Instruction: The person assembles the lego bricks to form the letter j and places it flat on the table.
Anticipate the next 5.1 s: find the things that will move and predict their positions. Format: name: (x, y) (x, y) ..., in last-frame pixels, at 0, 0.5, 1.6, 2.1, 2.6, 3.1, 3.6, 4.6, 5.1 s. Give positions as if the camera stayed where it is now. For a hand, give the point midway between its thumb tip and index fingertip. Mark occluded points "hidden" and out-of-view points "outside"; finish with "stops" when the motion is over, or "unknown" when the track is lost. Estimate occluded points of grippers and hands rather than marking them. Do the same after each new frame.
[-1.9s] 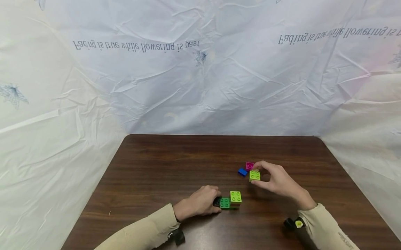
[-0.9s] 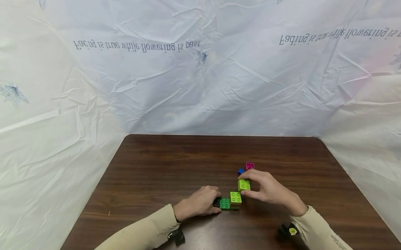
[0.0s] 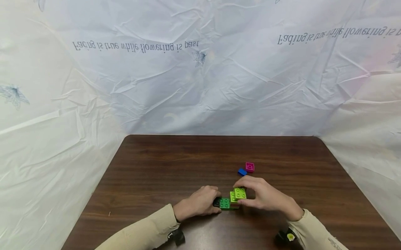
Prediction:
right hand: (237, 198) (235, 199) (233, 199) (233, 199) (233, 199) (233, 200) (235, 196) (246, 175) (248, 169)

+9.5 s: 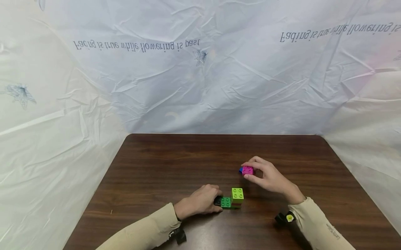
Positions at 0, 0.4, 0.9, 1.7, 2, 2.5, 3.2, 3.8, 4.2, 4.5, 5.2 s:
lime green square brick: (237, 194) (237, 194) (237, 194) (237, 194) (237, 194) (237, 194) (237, 194) (236, 197) (235, 191) (235, 187) (234, 181)
magenta square brick: (247, 171) (247, 172) (245, 175) (242, 184) (239, 188) (239, 191) (238, 191) (238, 191) (237, 183) (236, 179) (234, 173)
left hand: (223, 208) (223, 208) (223, 208) (224, 207) (223, 207) (224, 207) (224, 207) (223, 207) (224, 205) (224, 204) (223, 198)
right hand: (246, 173) (245, 175) (244, 179) (240, 188) (238, 191) (238, 195) (238, 195) (237, 194) (236, 187) (235, 183) (234, 176)

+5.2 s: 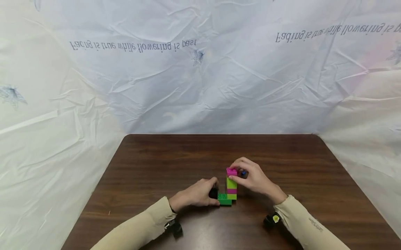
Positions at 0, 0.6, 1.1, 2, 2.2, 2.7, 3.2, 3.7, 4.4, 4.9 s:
lime green square brick: (231, 181) (230, 179) (229, 178) (228, 181) (227, 182) (227, 186) (227, 189) stops
magenta square brick: (232, 172) (230, 171) (230, 171) (228, 175) (227, 176) (227, 180) stops
green, black, lime and magenta brick assembly: (226, 199) (226, 199) (225, 199) (225, 202) (226, 203) (226, 207) (226, 210) stops
left hand: (221, 198) (220, 199) (220, 200) (218, 204) (218, 206) (219, 209) (219, 213) stops
right hand: (232, 175) (230, 175) (229, 175) (227, 178) (227, 180) (226, 185) (226, 187) (227, 187) (235, 173) (241, 171)

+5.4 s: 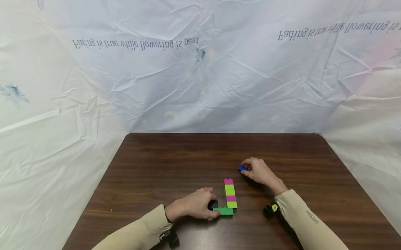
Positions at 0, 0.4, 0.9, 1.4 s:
small blue brick: (242, 169) (240, 169) (235, 169) (230, 172)
right hand: (243, 170) (241, 170) (236, 171) (232, 173)

